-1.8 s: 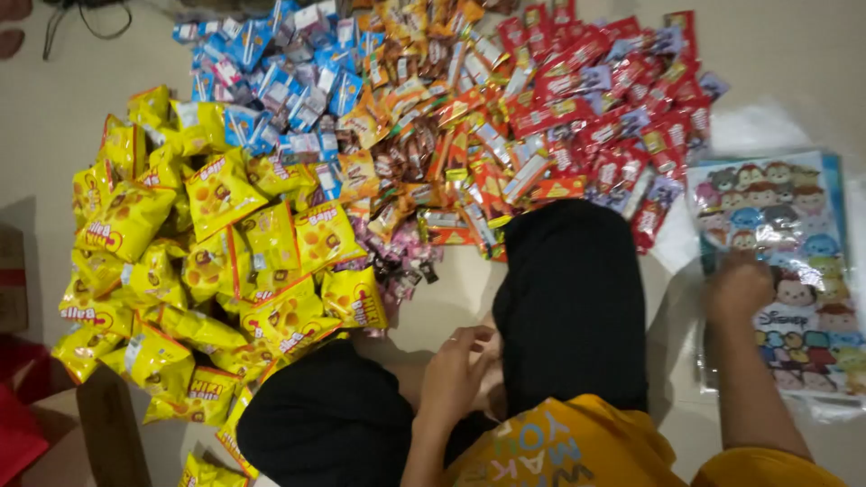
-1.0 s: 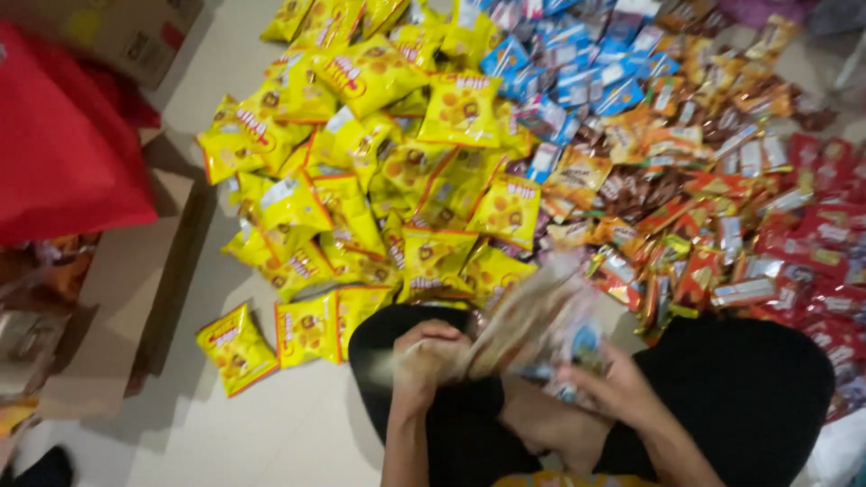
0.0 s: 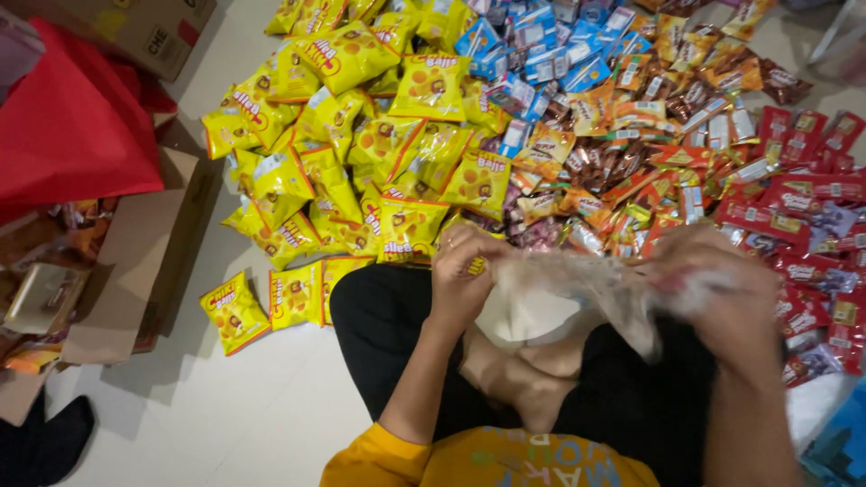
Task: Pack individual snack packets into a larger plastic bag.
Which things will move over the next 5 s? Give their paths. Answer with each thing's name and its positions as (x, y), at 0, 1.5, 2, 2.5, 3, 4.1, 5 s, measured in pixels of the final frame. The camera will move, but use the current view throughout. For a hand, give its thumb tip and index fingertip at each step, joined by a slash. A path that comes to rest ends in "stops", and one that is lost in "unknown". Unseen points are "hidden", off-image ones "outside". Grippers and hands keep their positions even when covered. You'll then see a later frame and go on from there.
Disney Tsum Tsum plastic bag: (595, 287) (556, 253) (549, 257) (553, 254) (549, 256) (518, 277) (523, 242)
left hand: (494, 253)/(512, 252) (497, 283)/(497, 278) (519, 305)/(507, 265) (541, 261)/(544, 251) (509, 245)/(501, 254) (492, 295)/(510, 251) (498, 289)/(505, 230)
right hand: (661, 288)/(660, 277) (578, 296)/(604, 316) (569, 307)/(583, 305) (565, 316)/(578, 301) (557, 313)/(565, 300) (531, 183)/(542, 174) (535, 268)/(536, 236)

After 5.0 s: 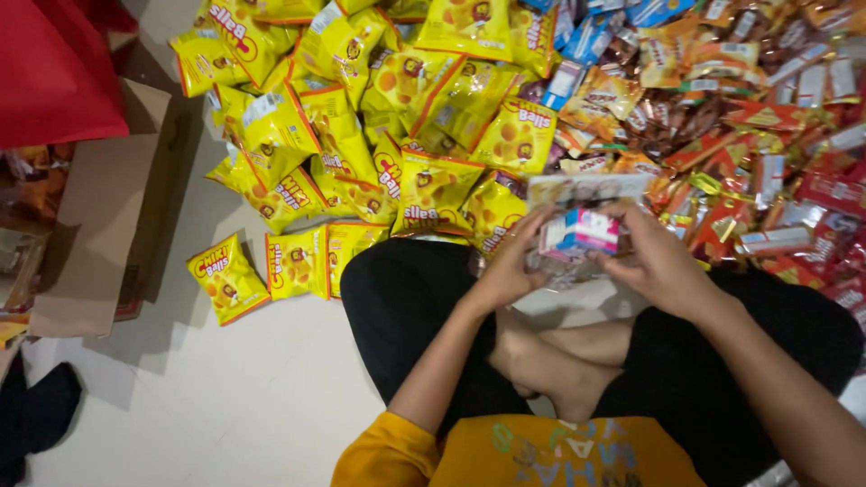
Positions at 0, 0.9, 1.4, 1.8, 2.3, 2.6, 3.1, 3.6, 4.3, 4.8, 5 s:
Disney Tsum Tsum plastic bag: (579, 223) (565, 239) (557, 236) (548, 223) (543, 223) (545, 224) (552, 227) (558, 230) (552, 224) stops
small blue and pink milk carton: (582, 233) (567, 274) (565, 274) (559, 260) (559, 252) (563, 252) (569, 261) stops
orange wafer packet: hidden (658, 223) (637, 177) (599, 218) (573, 219) (577, 216) (562, 236) (566, 242) (561, 239) (564, 232) hidden
red and gold wafer packet: hidden hidden hidden hidden hidden hidden hidden (723, 234) (594, 223) (590, 226) (580, 216)
left hand: (541, 276)/(556, 208) (548, 293)/(552, 226) (546, 290)/(547, 224) (544, 272)/(542, 206) (545, 262)/(542, 196) (545, 267)/(544, 198) (553, 268)/(547, 200) (561, 269)/(554, 205) stops
right hand: (594, 257)/(597, 217) (633, 234)/(674, 216) (627, 185)/(647, 166) (608, 232)/(617, 204) (588, 227)/(589, 212) (589, 221)/(592, 207) (629, 211)/(641, 190) (739, 206)/(739, 206) (608, 215)/(610, 210) (608, 219)/(612, 218) (592, 225)/(587, 222)

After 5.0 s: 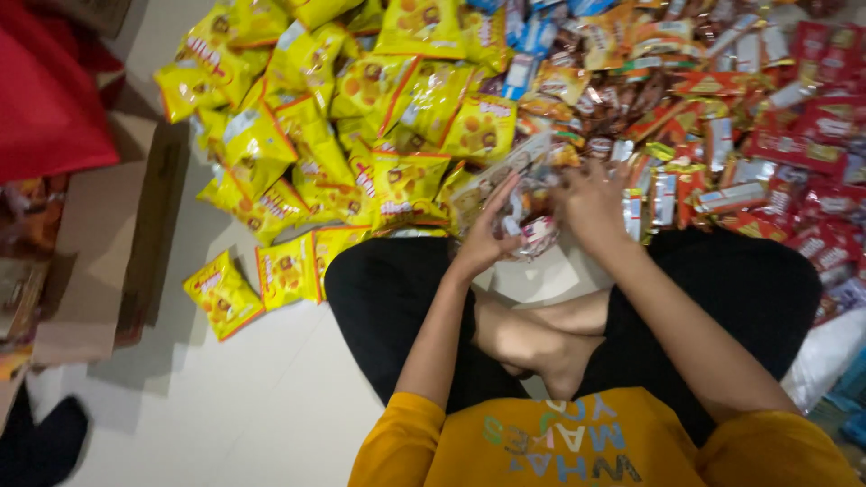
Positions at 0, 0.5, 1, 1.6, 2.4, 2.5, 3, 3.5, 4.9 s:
Disney Tsum Tsum plastic bag: (514, 196) (526, 196) (535, 191) (525, 200) (516, 206) (515, 207) (516, 205) (513, 203) (515, 195)
small blue and pink milk carton: (537, 234) (546, 231) (557, 228) (546, 233) (535, 238) (534, 239) (535, 238) (534, 236) (532, 223)
red Good Time cookie packet: hidden hidden (781, 162) (698, 119) (609, 128) (606, 131) (550, 199) (542, 207) (515, 204)
left hand: (531, 242)/(518, 178) (532, 231)/(519, 174) (536, 228)/(520, 176) (526, 230)/(515, 180) (519, 236)/(511, 181) (520, 235)/(510, 181) (505, 238)/(511, 184) (498, 236)/(508, 187) (486, 222)/(495, 173)
right hand: (556, 197)/(551, 195) (709, 165)/(705, 142) (748, 181)/(781, 144) (726, 117)/(730, 122) (635, 123)/(638, 123) (632, 124)/(633, 127) (566, 212)/(570, 186) (558, 228)/(548, 207) (574, 121)/(559, 122)

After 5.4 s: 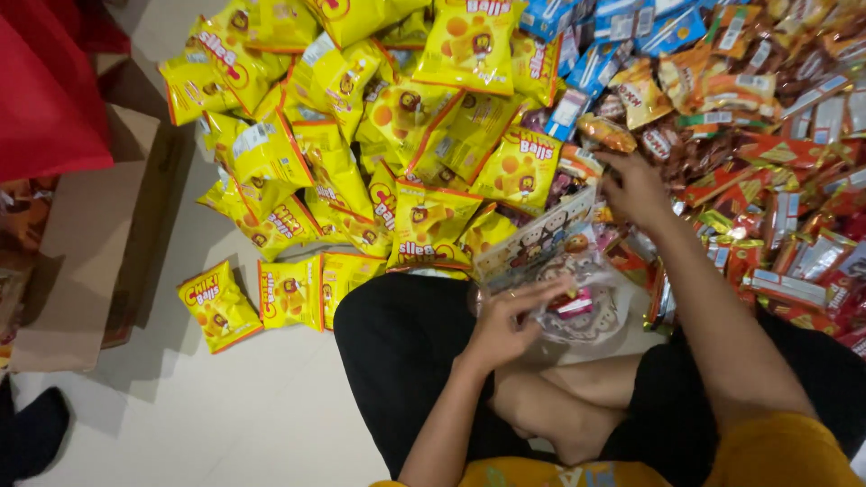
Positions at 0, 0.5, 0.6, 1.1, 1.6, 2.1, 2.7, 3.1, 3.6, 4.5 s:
Disney Tsum Tsum plastic bag: (555, 264) (561, 264) (557, 263) (561, 269) (559, 269) (554, 274) (557, 288) stops
small blue and pink milk carton: (574, 303) (580, 297) (580, 299) (585, 306) (583, 306) (576, 310) (575, 319) (573, 322) (571, 316) (575, 323)
small pink candy packet: hidden hidden hidden hidden (609, 222) (637, 224) (717, 277) (680, 300) (639, 300) (605, 280)
left hand: (543, 323)/(569, 294) (533, 314)/(570, 278) (534, 316)/(571, 279) (532, 316)/(570, 279) (532, 312)/(570, 274) (532, 315)/(562, 277) (528, 311)/(537, 266) stops
right hand: (605, 183)/(594, 156) (625, 210)/(629, 176) (627, 220)/(646, 197) (607, 224)/(619, 209) (602, 217)/(617, 211) (634, 216)/(637, 215) (698, 240)/(702, 225) (662, 270)/(660, 256) (609, 291)/(610, 278) (620, 289)/(615, 255)

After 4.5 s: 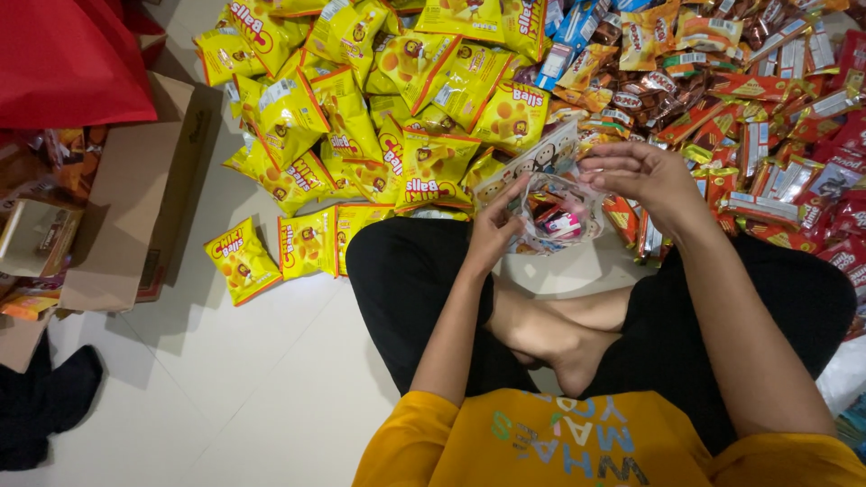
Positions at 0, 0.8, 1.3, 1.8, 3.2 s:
Disney Tsum Tsum plastic bag: (544, 192) (534, 197) (534, 194) (544, 242) (548, 210)
yellow Chiki Balls packet: (436, 169) (436, 171) (433, 172) (510, 174) (541, 194)
left hand: (521, 222)/(528, 179) (420, 167)/(384, 155) (405, 166)/(404, 163) (540, 198)/(504, 158) (517, 214)/(510, 185)
right hand: (597, 181)/(592, 155) (584, 213)/(569, 195) (582, 212)/(570, 194) (524, 208)/(534, 160) (612, 201)/(608, 184)

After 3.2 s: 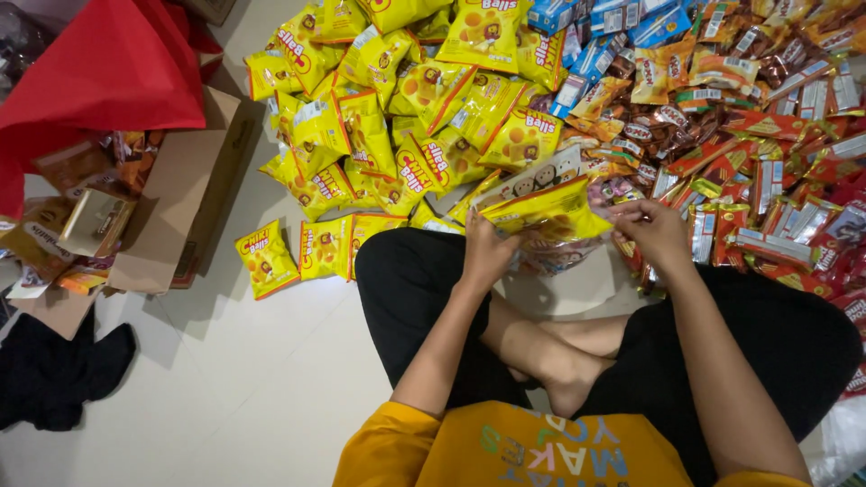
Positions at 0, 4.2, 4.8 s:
Disney Tsum Tsum plastic bag: (552, 230) (178, 234) (169, 229)
left hand: (519, 231)/(514, 203) (217, 261)/(194, 271) (236, 276)/(218, 297)

